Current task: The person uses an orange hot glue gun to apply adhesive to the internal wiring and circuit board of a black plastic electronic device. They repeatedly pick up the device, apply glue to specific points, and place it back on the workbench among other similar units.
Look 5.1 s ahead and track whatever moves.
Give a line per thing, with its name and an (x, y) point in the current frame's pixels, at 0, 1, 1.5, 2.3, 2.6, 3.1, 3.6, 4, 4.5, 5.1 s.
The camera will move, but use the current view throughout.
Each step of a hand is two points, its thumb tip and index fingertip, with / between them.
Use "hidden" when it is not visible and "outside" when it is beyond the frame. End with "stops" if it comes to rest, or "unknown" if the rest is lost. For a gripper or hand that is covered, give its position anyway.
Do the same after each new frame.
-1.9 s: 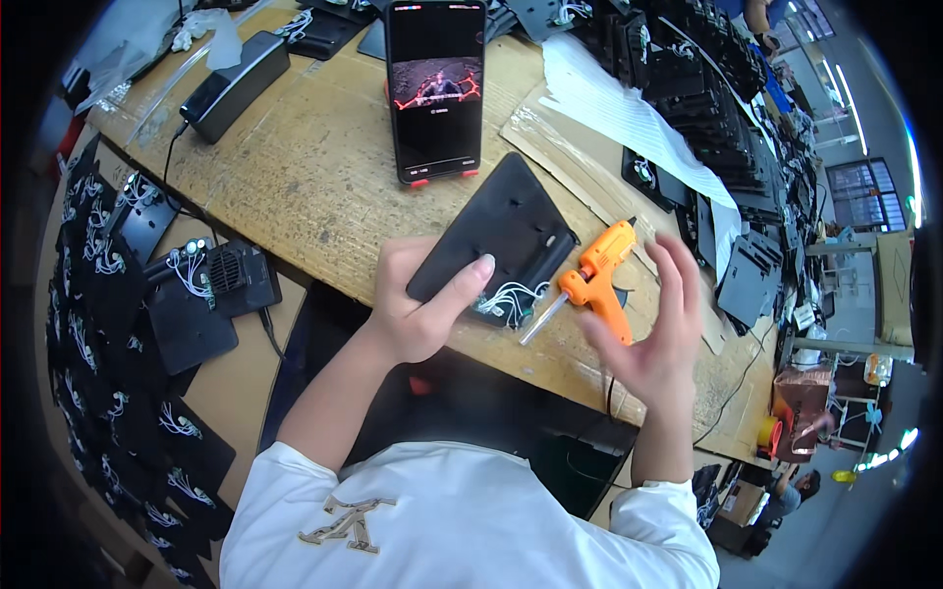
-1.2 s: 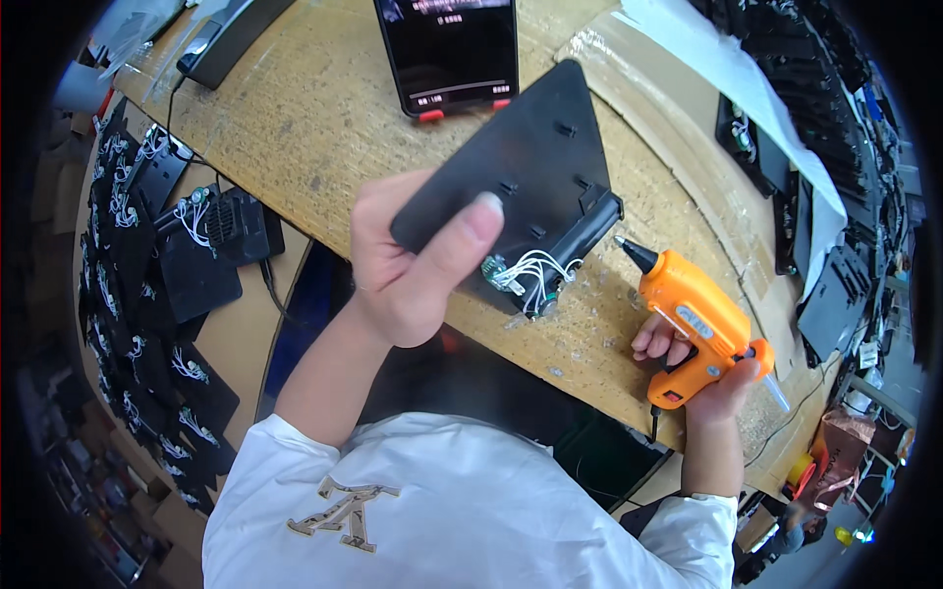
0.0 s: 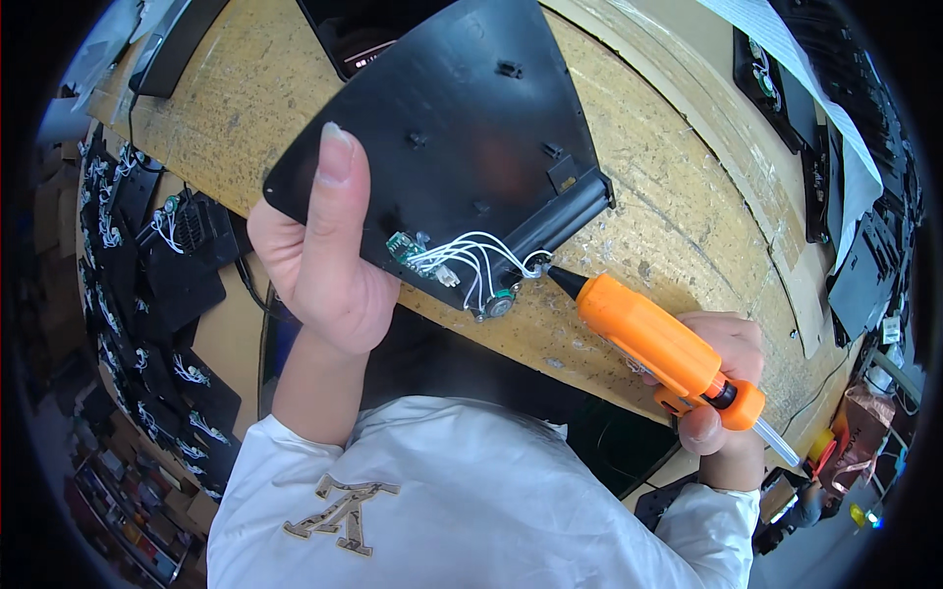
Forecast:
orange hot glue gun: (656, 342) (681, 323) (675, 312) (628, 334) (653, 312) (683, 307) (678, 312) (690, 279) (676, 301) (668, 294)
black plastic panel with wiring: (449, 155) (433, 239) (424, 235) (420, 227) (415, 227) (417, 242) (413, 239) (410, 226) (412, 218) (421, 221)
left hand: (317, 149)/(370, 103) (350, 341)/(339, 249) (340, 413)/(352, 272) (410, 456)/(381, 294) (413, 446)/(386, 295) (427, 370)/(393, 301) (435, 421)/(395, 325) (324, 387)/(331, 299) (257, 356)/(303, 278) (286, 391)/(316, 284)
right hand: (676, 437)/(669, 374) (722, 399)/(657, 334) (720, 388)/(662, 335) (587, 434)/(652, 365) (628, 425)/(666, 351) (740, 405)/(673, 342) (723, 415)/(685, 350) (756, 345)/(679, 314) (728, 396)/(677, 337) (683, 421)/(667, 336)

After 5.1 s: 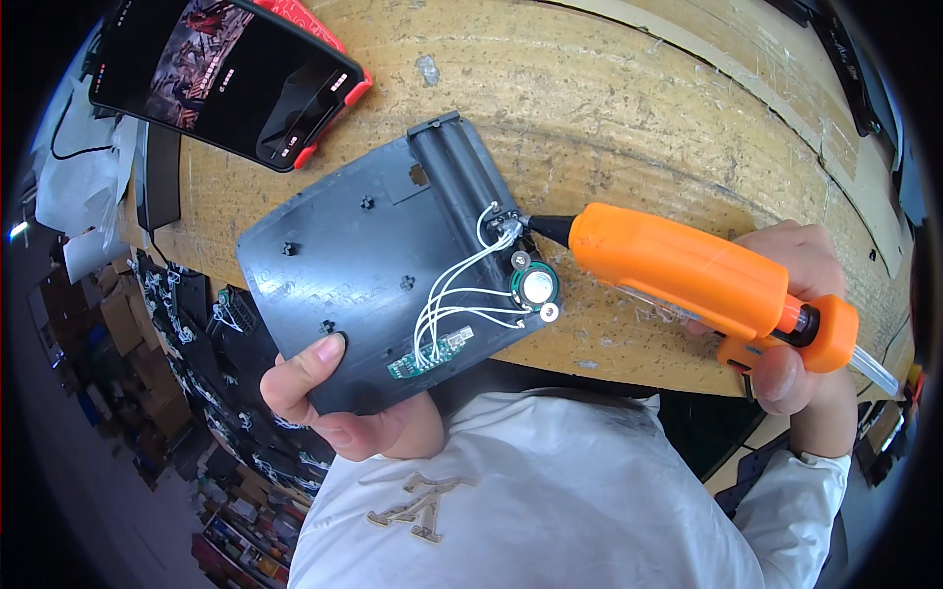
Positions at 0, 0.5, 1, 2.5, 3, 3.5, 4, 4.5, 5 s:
orange hot glue gun: (685, 274) (691, 277) (728, 282) (613, 399) (814, 164) (820, 190) (820, 190) (848, 225) (708, 277)
black plastic panel with wiring: (395, 268) (380, 275) (369, 301) (369, 256) (352, 296) (414, 420) (502, 404) (372, 239) (373, 230)
left hand: (314, 449)/(319, 357) (351, 443)/(329, 346) (418, 409)/(387, 347) (430, 327)/(444, 335) (403, 339)/(374, 351) (456, 431)/(436, 455) (435, 421)/(420, 379) (375, 263)/(350, 258) (369, 249)/(349, 242)
right hand: (721, 432)/(711, 310) (784, 421)/(732, 305) (813, 403)/(752, 317) (607, 452)/(689, 388) (817, 238)/(853, 189) (707, 454)/(658, 389) (736, 341)/(743, 269) (811, 256)/(818, 217) (789, 325)/(694, 283)

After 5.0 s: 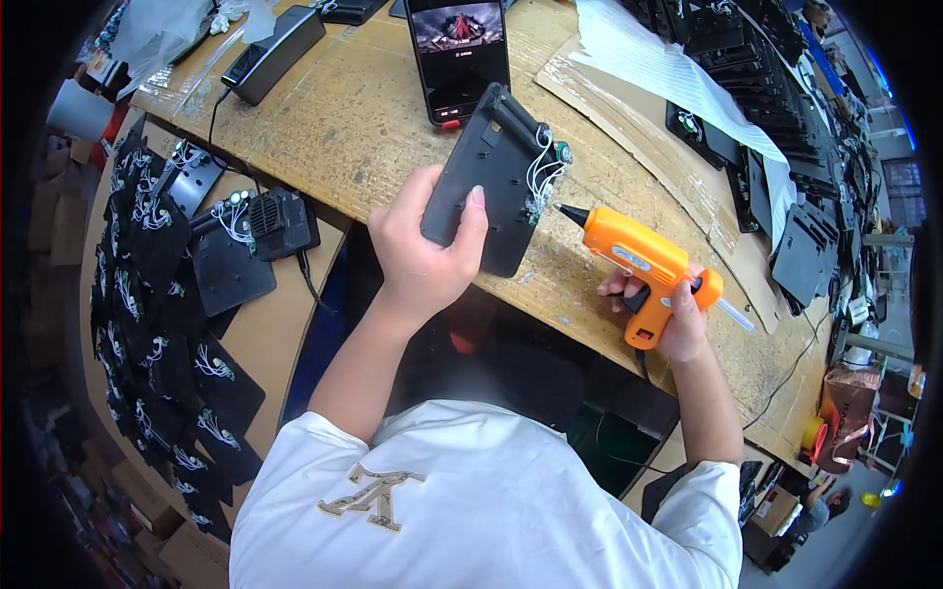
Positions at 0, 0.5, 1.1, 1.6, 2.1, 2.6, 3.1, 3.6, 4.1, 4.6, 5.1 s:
orange hot glue gun: (644, 258) (621, 269) (614, 268) (612, 268) (628, 266) (679, 251) stops
black plastic panel with wiring: (494, 180) (488, 178) (489, 176) (488, 173) (489, 176) (658, 245) (704, 586) outside hidden hidden hidden
left hand: (476, 191)/(464, 183) (470, 195)/(455, 185) (467, 207)/(445, 193) (471, 203)/(451, 191) (473, 203)/(458, 192) (562, 241)/(568, 217) (528, 188)/(528, 186) (528, 192)/(526, 188) (575, 241)/(560, 226) (576, 249)/(562, 215) (579, 234)/(562, 220)
right hand: (687, 281)/(630, 280) (653, 312)/(615, 297) (616, 309)/(612, 302) (617, 308)/(612, 303) (629, 303)/(652, 309) (670, 340)/(672, 325) outside (642, 586)/outside (469, 316)/(500, 222) (486, 338)/(487, 290) (654, 385)/(662, 367)

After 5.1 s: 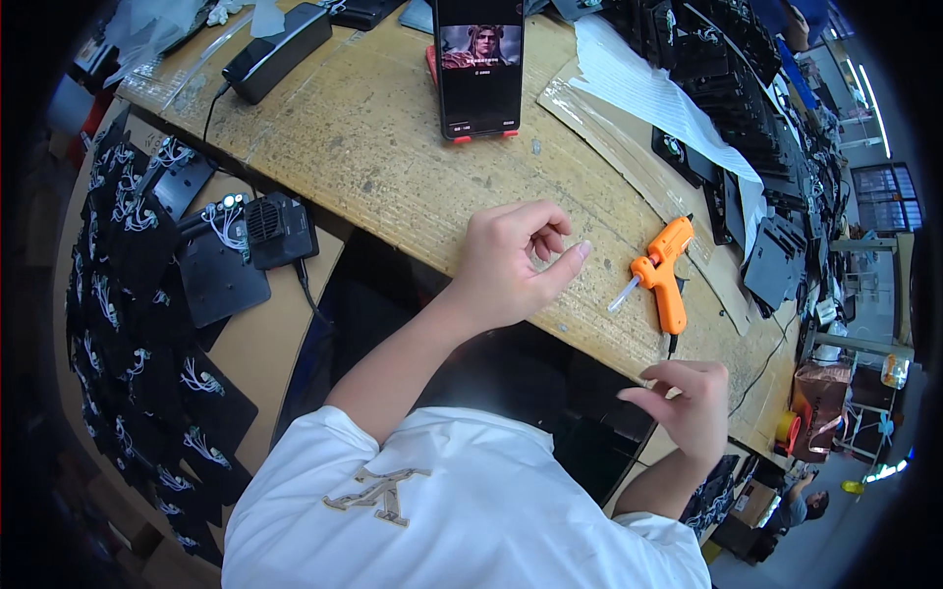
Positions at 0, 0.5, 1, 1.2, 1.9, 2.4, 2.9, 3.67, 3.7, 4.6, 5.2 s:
black plastic panel with wiring: (775, 262) (775, 262) (775, 262) (775, 262) (775, 262) (775, 262) (775, 262) (775, 262) (775, 262) (777, 254) (761, 249)
left hand: (580, 249)/(565, 236) (565, 218)/(557, 223) (563, 216)/(554, 222) (561, 226)/(557, 230) (561, 225)/(558, 227) (411, 325)/(390, 331) (402, 344)/(389, 348) (431, 294)/(429, 280) (436, 311)/(436, 294) (561, 262)/(555, 257) (585, 296)/(602, 228)
right hand: (645, 384)/(653, 368) (532, 376)/(553, 354) (438, 356)/(459, 366) (540, 394)/(548, 408) (571, 387)/(574, 380) (522, 337)/(531, 326) (432, 353)/(448, 349) (560, 385)/(590, 360) (554, 385)/(581, 358) (750, 270)/(793, 274) (746, 284)/(756, 253)

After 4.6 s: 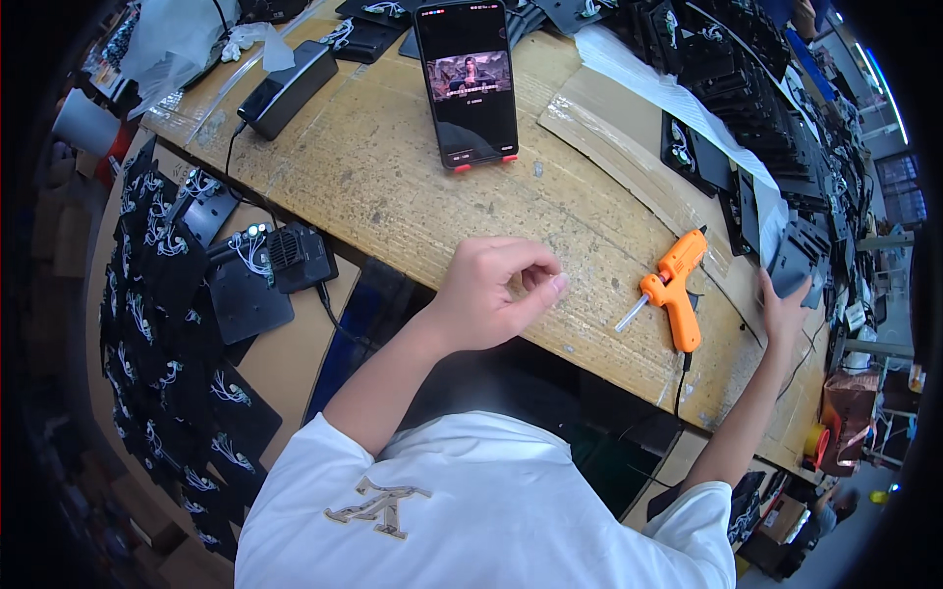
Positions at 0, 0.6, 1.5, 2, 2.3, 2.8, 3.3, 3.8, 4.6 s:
orange hot glue gun: (675, 275) (675, 275) (675, 282) (725, 295) (679, 268) (690, 303) (632, 314) (632, 319) (709, 302)
black plastic panel with wiring: (799, 258) (776, 255) (576, 215) (522, 291) (522, 292) (550, 211) (568, 225) (549, 215) (540, 202)
left hand: (560, 283)/(554, 278) (584, 316)/(594, 249) (528, 303)/(553, 251) (468, 367)/(455, 345) (492, 319)/(496, 342) (530, 258)/(524, 238) (550, 266)/(543, 247) (540, 259)/(535, 244) (503, 225)/(502, 209)
right hand: (771, 276)/(816, 278) (760, 295)/(772, 260) (689, 327)/(714, 277) (719, 316)/(698, 310) (720, 270)/(663, 282) (718, 349)/(664, 334) (635, 386)/(632, 330) (636, 384)/(632, 337) (749, 324)/(682, 324)

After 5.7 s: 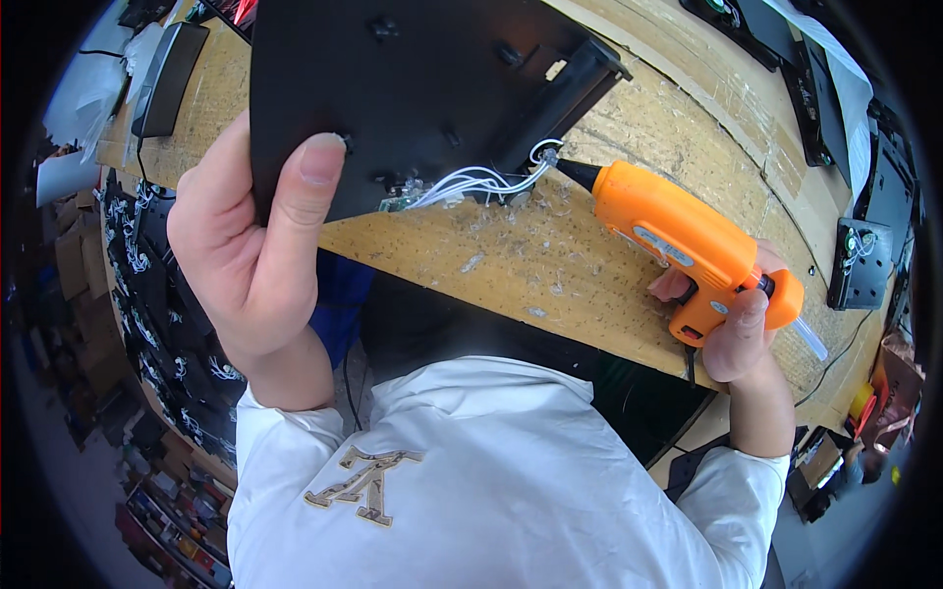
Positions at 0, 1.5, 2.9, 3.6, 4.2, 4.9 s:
orange hot glue gun: (682, 236) (667, 287) (669, 310) (667, 302) (686, 262) (679, 270)
black plastic panel with wiring: (420, 96) (437, 173) stops
left hand: (326, 136)/(316, 101) (331, 173)/(370, 154) (334, 183)/(380, 167) (335, 189)/(377, 159) (320, 189)/(360, 156) (325, 184)/(365, 164)
right hand: (749, 299)/(671, 258) (651, 415)/(671, 297) (638, 440)/(671, 307) (636, 422)/(675, 309) (750, 359)/(677, 293) (723, 357)/(675, 299)

